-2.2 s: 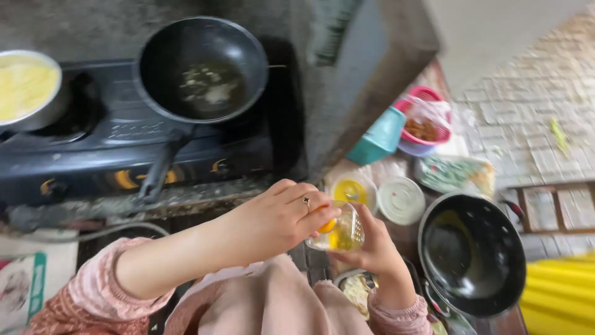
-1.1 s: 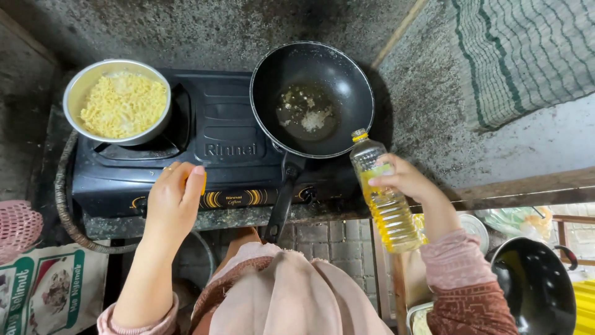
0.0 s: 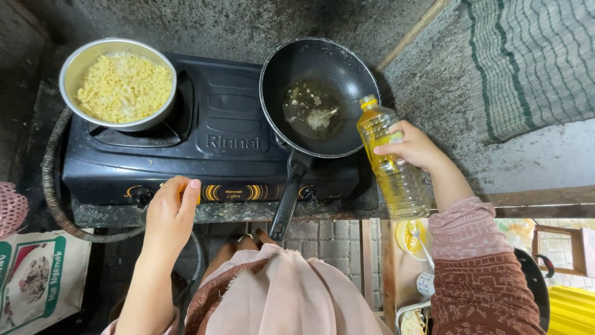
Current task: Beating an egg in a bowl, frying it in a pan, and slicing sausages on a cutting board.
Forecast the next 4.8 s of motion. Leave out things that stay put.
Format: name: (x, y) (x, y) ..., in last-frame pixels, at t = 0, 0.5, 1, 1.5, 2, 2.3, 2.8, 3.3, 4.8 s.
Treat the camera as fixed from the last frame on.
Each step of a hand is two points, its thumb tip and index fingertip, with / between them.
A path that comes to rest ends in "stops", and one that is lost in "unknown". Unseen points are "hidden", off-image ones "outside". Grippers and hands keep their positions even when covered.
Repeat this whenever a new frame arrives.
clear plastic cooking oil bottle: (391, 160) (382, 187) (428, 256) (554, 242) (486, 208) stops
yellow bottle cap: (198, 195) (361, 178) (500, 275) outside (528, 205) stops
clear plastic bowl: (414, 236) (414, 236) (414, 236) (414, 236) (414, 236) (418, 237) (437, 251) (442, 272) (374, 223)
metal spoon: (422, 244) (422, 244) (422, 244) (422, 244) (422, 244) (422, 244) (442, 250) (455, 268) (392, 227)
left hand: (192, 180)/(197, 189) (345, 183)/(345, 157) (433, 262)/(437, 240) (453, 292)/(476, 276) (396, 245)/(379, 236) (396, 239)/(391, 238) (415, 261)/(404, 231) (421, 277)/(408, 241) (346, 233)/(336, 185)
right hand: (373, 152)/(389, 135) (365, 195)/(395, 163) (410, 273)/(438, 240) (521, 226)/(573, 244) (464, 202)/(502, 205) (422, 257)/(430, 256) (448, 262)/(450, 267) (458, 275)/(469, 281) (418, 229)/(418, 236)

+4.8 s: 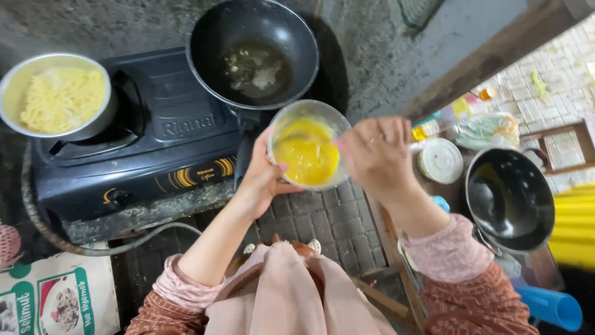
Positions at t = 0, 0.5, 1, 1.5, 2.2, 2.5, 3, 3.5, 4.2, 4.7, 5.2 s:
clear plastic bowl: (310, 145) (237, 82) (174, 111) (163, 149) (227, 58) (236, 28) outside outside outside outside outside
metal spoon: (314, 138) (270, 89) (215, 130) (200, 161) (247, 69) (269, 34) (296, 23) outside (299, 6) (290, 20) (285, 41)
left hand: (286, 163)/(273, 126) (214, 115)/(194, 82) (143, 162)/(117, 120) (128, 190)/(103, 148) (225, 85)/(186, 56) (242, 51)/(212, 19) (263, 42)/outside (271, 20)/outside (258, 31)/outside (246, 40)/outside (253, 52)/(275, 1)
right hand: (348, 136)/(353, 144) (327, 73)/(323, 47) (279, 160)/(288, 170) (279, 157)/(277, 176) (276, 69)/(272, 72) (297, 41)/(292, 43) (322, 34)/(315, 36) (342, 8)/(335, 1) (325, 40)/(316, 34) (319, 33)/(312, 29) (317, 50)/(303, 41)

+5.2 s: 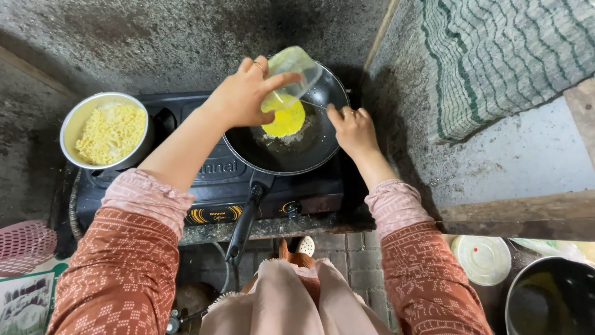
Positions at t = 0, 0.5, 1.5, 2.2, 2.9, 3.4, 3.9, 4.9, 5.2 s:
clear plastic bowl: (291, 77) (288, 64) (295, 69) (293, 87) (280, 67) (283, 79) (298, 89) (283, 73) (259, 65)
metal spoon: (311, 104) (331, 66) (303, 111) (325, 96) (306, 112) (322, 82) (327, 96) (314, 109) (305, 115)
left hand: (270, 119)/(298, 75) (272, 106)/(284, 52) (286, 110)/(292, 73) (275, 128)/(291, 91) (271, 109)/(269, 64) (273, 121)/(276, 74) (274, 127)/(293, 87) (270, 114)/(278, 68) (263, 106)/(252, 57)
right hand: (344, 116)/(331, 106) (359, 91)/(352, 81) (321, 135)/(318, 127) (348, 120)/(338, 108) (343, 138)/(333, 130) (340, 110)/(337, 99) (345, 118)/(337, 106) (341, 132)/(336, 122) (334, 139)/(329, 125)

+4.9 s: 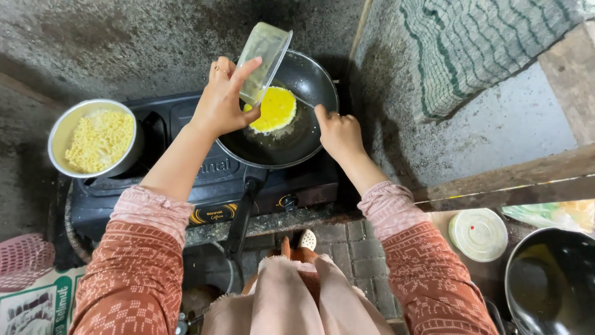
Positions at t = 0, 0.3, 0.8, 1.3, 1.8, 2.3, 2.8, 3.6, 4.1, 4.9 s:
clear plastic bowl: (264, 63) (238, 56) (216, 106) (262, 166) (415, 275) (422, 222) (420, 226) stops
metal spoon: (299, 99) (291, 106) (293, 125) (335, 183) (421, 299) (420, 228) (430, 236) (430, 236) (430, 236) hidden
left hand: (256, 107)/(259, 60) (248, 100)/(232, 50) (207, 99)/(189, 101) (260, 165)/(223, 142) (388, 273)/(372, 243) (410, 231)/(392, 220) (362, 254)/(360, 249) (151, 231)/(140, 231) (146, 241)/(124, 236) outside
right hand: (329, 121)/(323, 111) (323, 129)/(317, 115) (312, 144)/(306, 148) (356, 209)/(346, 209) (425, 315)/(406, 328) (456, 302)/(445, 311) (407, 281)/(404, 287) (274, 287)/(276, 291) (297, 277)/(301, 277) outside

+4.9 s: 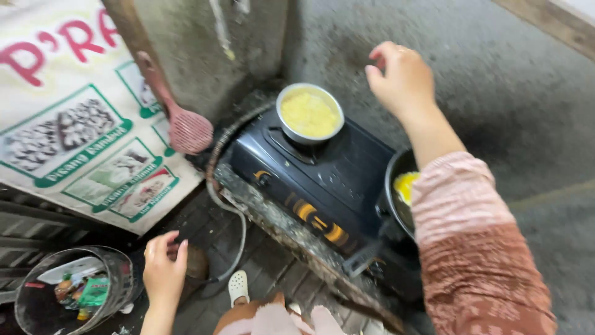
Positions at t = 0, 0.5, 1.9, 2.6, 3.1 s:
grey striped cloth: hidden outside (247, 250) (335, 147) (336, 147)
left hand: (184, 244)/(177, 236) (129, 248)/(120, 241) (247, 290)/(243, 259) (197, 255)/(195, 238) (199, 243)/(194, 227)
right hand: (371, 68)/(372, 60) outside (256, 240)/(257, 236) (329, 134)/(338, 138) (334, 136)/(346, 142)

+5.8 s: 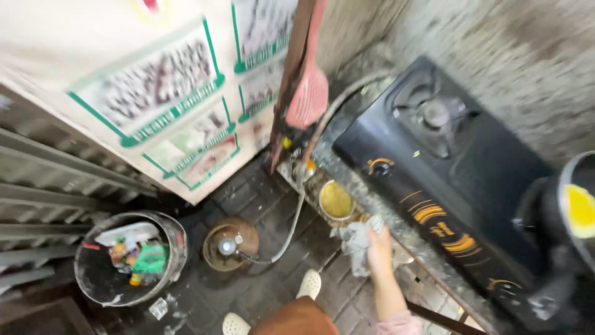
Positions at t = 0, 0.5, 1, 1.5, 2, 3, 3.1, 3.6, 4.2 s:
grey striped cloth: (358, 242) outside outside hidden hidden hidden hidden hidden hidden
black wok with two red handles: hidden hidden hidden outside outside outside outside (535, 178) (472, 93)
right hand: (369, 229)/(371, 226) outside outside outside outside outside outside (583, 321)/(581, 334) (475, 168)/(477, 177)

